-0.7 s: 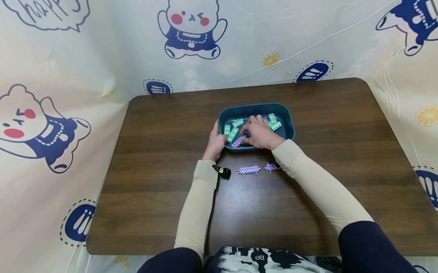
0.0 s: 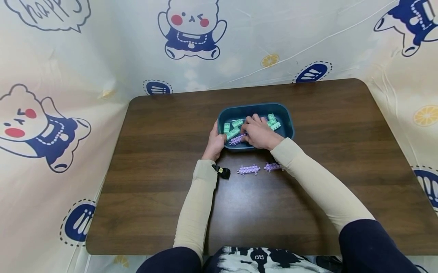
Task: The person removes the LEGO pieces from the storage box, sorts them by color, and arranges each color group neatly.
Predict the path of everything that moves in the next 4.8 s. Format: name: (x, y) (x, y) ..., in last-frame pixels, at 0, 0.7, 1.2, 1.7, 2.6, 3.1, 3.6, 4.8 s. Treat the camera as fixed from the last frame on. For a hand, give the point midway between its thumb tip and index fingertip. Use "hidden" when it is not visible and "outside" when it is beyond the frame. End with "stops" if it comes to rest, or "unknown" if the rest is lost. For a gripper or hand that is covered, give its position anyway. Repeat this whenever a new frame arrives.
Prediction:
long purple LEGO piece with pegs: (237, 140) (239, 137) (246, 135) (252, 133) (269, 131) (276, 132) (288, 133) (313, 152)
right hand: (235, 138) (235, 135) (242, 132) (248, 131) (266, 131) (274, 132) (286, 132) (312, 152)

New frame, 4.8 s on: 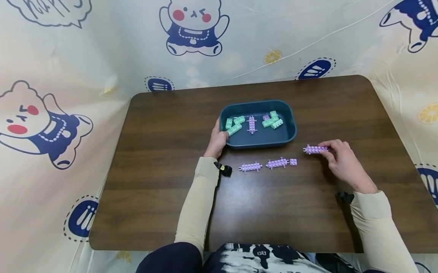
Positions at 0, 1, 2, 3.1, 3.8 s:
long purple LEGO piece with pegs: (316, 149) (311, 158) (311, 159) (310, 160) hidden
right hand: (315, 150) (309, 158) (308, 160) (311, 136) (245, 122)

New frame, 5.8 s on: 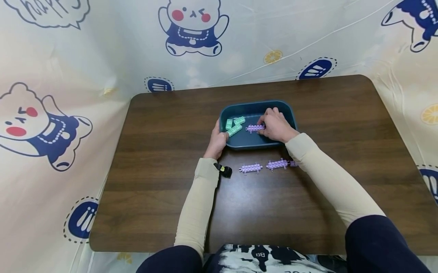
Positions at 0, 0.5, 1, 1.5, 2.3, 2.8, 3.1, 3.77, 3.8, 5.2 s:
long purple LEGO piece with pegs: (255, 128) (255, 128) (257, 128) (260, 126) (273, 125) (283, 126) (290, 126) (309, 130) (309, 130) (340, 153)
right hand: (252, 129) (251, 129) (253, 128) (257, 127) (270, 127) (279, 128) (287, 127) (305, 132) (306, 133) (334, 155)

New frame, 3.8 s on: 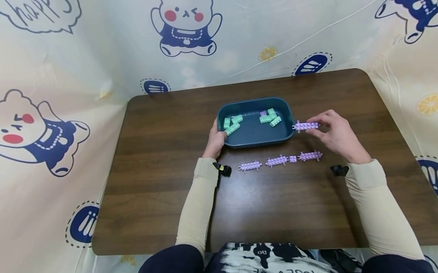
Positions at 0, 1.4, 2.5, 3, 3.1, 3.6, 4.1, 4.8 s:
long purple LEGO piece with pegs: (306, 126) (337, 148) (332, 151) (332, 151) (332, 151) (332, 151) (332, 151) (336, 149)
right hand: (303, 129) (332, 150) (329, 152) (328, 153) (328, 153) (327, 153) (328, 153) (327, 126)

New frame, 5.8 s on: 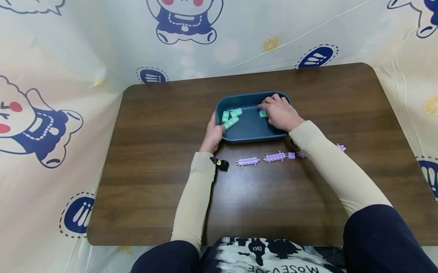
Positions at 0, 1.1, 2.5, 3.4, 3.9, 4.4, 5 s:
small square purple LEGO brick: hidden (261, 110) (264, 108) (263, 106) (263, 108) (267, 109) (279, 115)
right hand: (257, 110) (257, 110) (257, 109) (255, 106) (256, 109) (259, 109) (272, 116)

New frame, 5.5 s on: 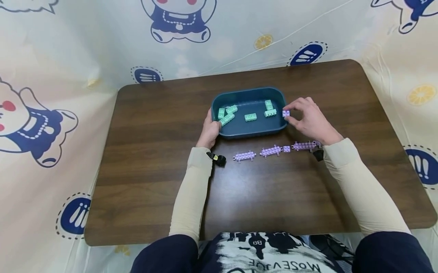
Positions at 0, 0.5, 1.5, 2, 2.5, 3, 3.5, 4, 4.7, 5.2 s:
small square purple LEGO brick: (286, 114) (304, 115) (337, 124) (350, 131) (347, 138) (344, 139) stops
right hand: (280, 115) (297, 117) (331, 125) (344, 132) (340, 139) (338, 141) (337, 142) unknown

